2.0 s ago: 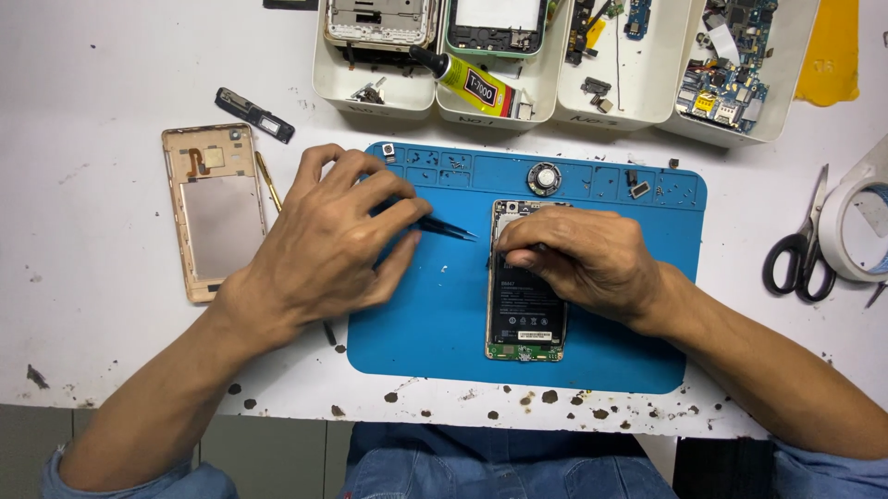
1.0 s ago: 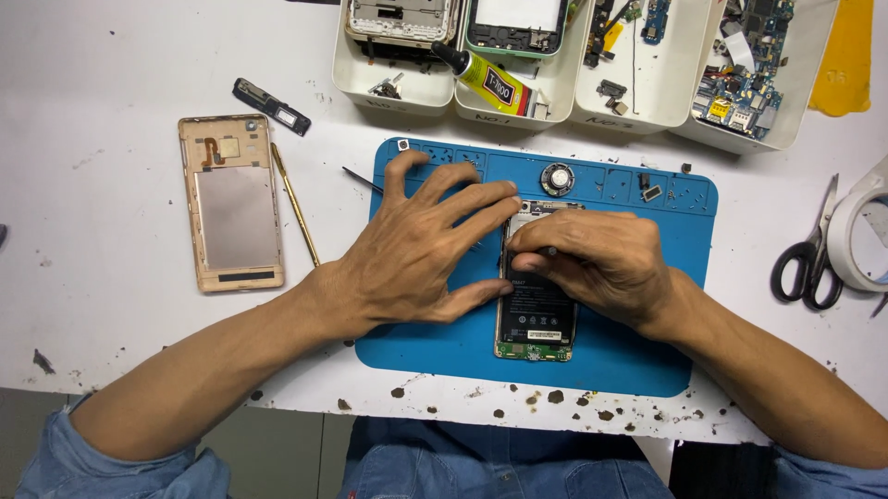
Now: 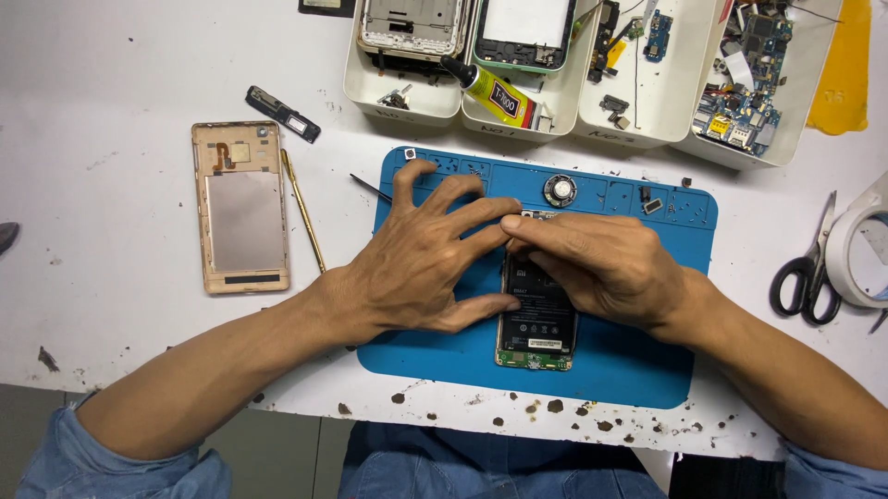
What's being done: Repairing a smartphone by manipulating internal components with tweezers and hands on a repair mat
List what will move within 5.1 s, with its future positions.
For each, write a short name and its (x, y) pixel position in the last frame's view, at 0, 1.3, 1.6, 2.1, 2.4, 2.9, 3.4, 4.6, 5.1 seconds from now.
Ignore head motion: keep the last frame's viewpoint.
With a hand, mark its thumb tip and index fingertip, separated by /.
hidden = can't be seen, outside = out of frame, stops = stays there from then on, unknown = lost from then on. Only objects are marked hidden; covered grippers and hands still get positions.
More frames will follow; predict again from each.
left hand: (517, 308)/(516, 228) (516, 306)/(521, 226) (517, 306)/(522, 226) (518, 304)/(523, 224) (519, 305)/(524, 223) (519, 305)/(525, 223) (520, 306)/(524, 223) (516, 303)/(528, 226) (493, 289)/(511, 228)
right hand: (533, 254)/(511, 225) (534, 259)/(523, 242) (530, 261)/(525, 245) (537, 253)/(526, 234) (537, 252)/(526, 232) (534, 251)/(529, 234) stops

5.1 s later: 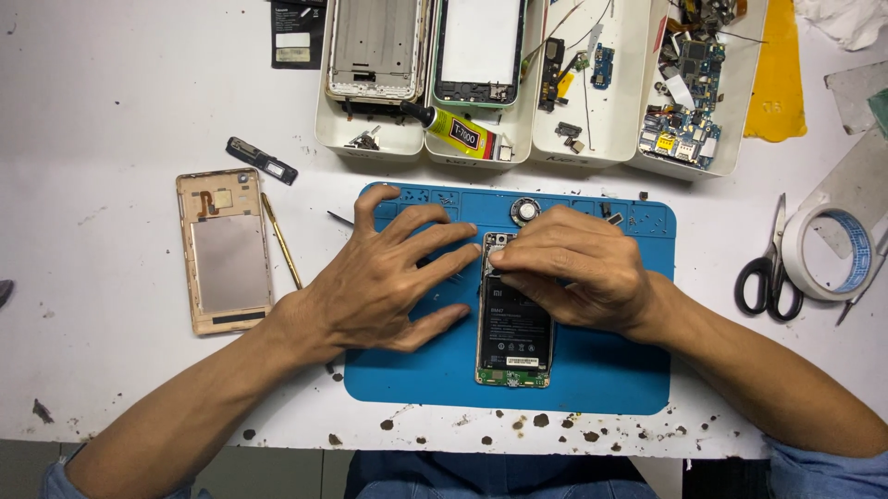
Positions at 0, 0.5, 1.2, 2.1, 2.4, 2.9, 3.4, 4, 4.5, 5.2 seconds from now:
left hand: (467, 310)/(477, 252) (472, 321)/(490, 257) (471, 323)/(497, 255) (477, 324)/(500, 258) (475, 321)/(498, 257) (475, 320)/(496, 258) (474, 318)/(491, 259) (446, 265)/(467, 252) (441, 274)/(496, 253) (422, 277)/(492, 255)

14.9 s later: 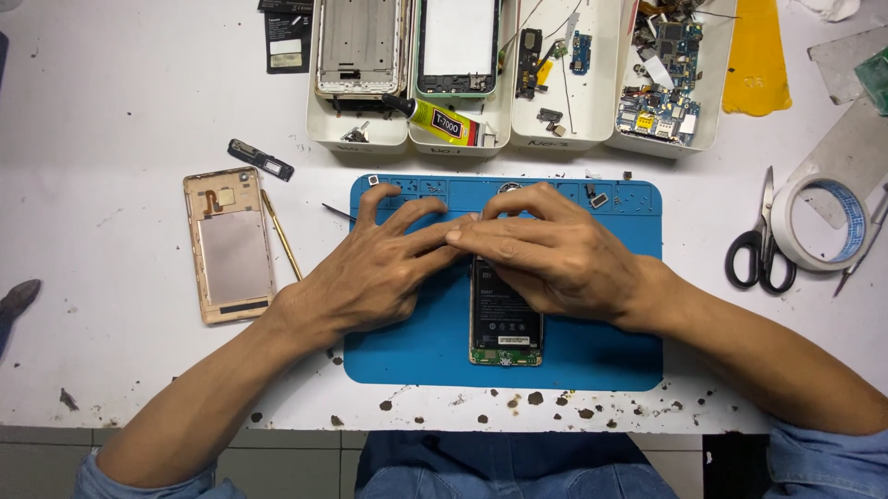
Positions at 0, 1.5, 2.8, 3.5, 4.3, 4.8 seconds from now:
small thin metal screwdriver bit: hidden hidden (618, 200) (551, 207) hidden hidden
left hand: (418, 264)/(471, 236) (432, 262)/(468, 244) (454, 254)/(491, 231) (466, 217)/(508, 214) (444, 251)/(500, 238) (493, 261)/(487, 231)
right hand: (490, 251)/(457, 235) (548, 187)/(532, 168) (643, 211)/(644, 182) (573, 213)/(565, 206) (565, 224)/(546, 208) (543, 252)/(541, 235)

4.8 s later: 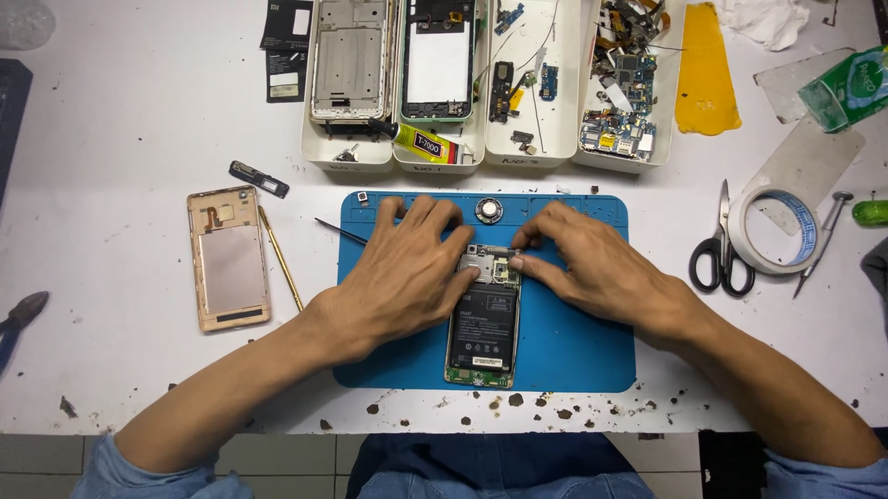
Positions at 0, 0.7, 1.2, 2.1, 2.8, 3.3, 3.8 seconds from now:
opened smartphone with black battery: (484, 315) (486, 333) (494, 354) (517, 336) (517, 306) (511, 293) (504, 282)
left hand: (471, 268)/(466, 241) (494, 365)/(469, 286) (515, 376)/(492, 288) (488, 346)/(522, 323) (487, 283)/(514, 257) (485, 260)/(507, 240) (490, 295)/(484, 205)
right hand: (516, 259)/(516, 244) (513, 291)/(502, 263) (530, 348)/(513, 287) (554, 323)/(530, 313) (557, 258)/(541, 247) (537, 249)/(530, 229) (525, 245)/(522, 210)

